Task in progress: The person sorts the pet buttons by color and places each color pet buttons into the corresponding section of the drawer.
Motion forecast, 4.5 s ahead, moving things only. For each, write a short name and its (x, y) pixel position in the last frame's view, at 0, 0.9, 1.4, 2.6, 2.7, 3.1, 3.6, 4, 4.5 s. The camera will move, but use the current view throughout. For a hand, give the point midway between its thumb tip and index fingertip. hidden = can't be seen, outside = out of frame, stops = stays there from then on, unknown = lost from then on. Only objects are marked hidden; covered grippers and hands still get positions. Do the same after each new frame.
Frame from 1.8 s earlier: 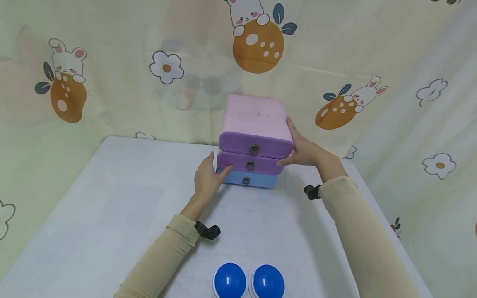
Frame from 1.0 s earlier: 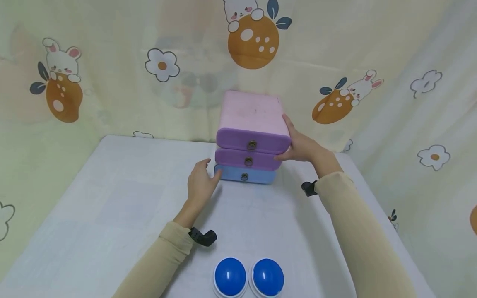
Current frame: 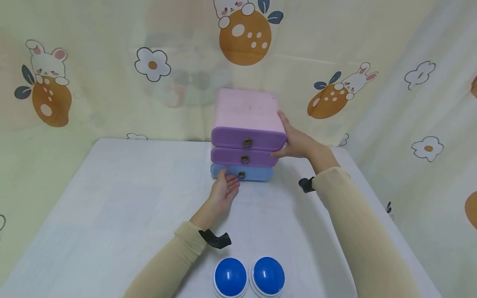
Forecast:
left hand: (239, 172) (247, 173) (251, 175) (249, 177) (250, 177) (249, 176) (253, 185) (253, 186) (250, 190)

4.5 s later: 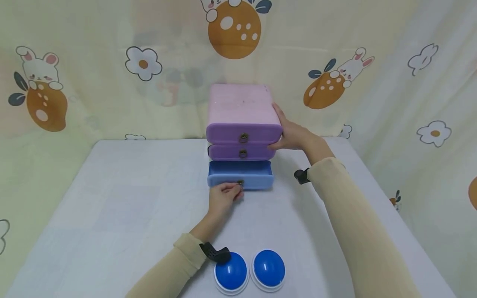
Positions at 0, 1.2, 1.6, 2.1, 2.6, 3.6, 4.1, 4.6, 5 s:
light blue drawer: (241, 175) (241, 184) stops
blue pet button: (231, 272) (231, 272) (231, 272) (231, 272) (230, 272) (231, 273) (228, 253) (224, 206) (230, 183)
left hand: (248, 185) (248, 204) (245, 207) (241, 240) (249, 272) (249, 284) (245, 262) (240, 212) (245, 186)

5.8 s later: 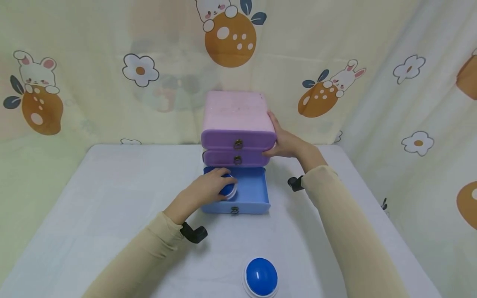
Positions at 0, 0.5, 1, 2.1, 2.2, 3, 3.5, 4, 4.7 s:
blue pet button: (261, 277) (261, 277) (261, 277) (261, 277) (261, 277) (262, 281) (262, 280) (262, 280) (260, 261)
left hand: (241, 189) (239, 191) (238, 192) (253, 206) (260, 218) (282, 294) (281, 291) (280, 290) (277, 266)

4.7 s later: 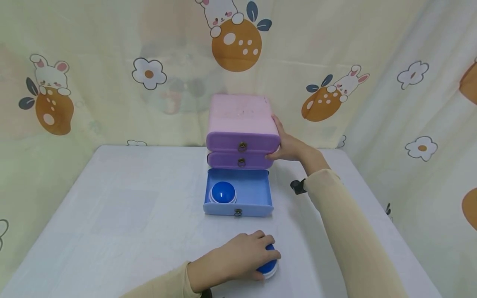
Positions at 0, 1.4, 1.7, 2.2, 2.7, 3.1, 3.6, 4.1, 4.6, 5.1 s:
blue pet button: (263, 261) (254, 189) (253, 189) (253, 193) (252, 193) (242, 190) stops
left hand: (280, 266) (272, 188) (271, 190) (270, 193) (270, 193) (264, 191) (239, 193) (221, 189) stops

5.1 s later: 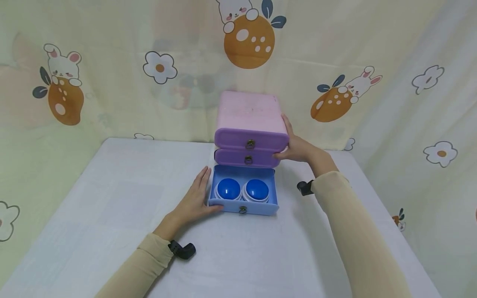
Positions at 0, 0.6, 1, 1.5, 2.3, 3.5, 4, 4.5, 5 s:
light blue drawer: (244, 191) (243, 191) (243, 190) (244, 188) (246, 186) (245, 183) stops
left hand: (226, 187) (225, 187) (226, 185) (225, 184) (228, 180) (227, 176) (226, 174) stops

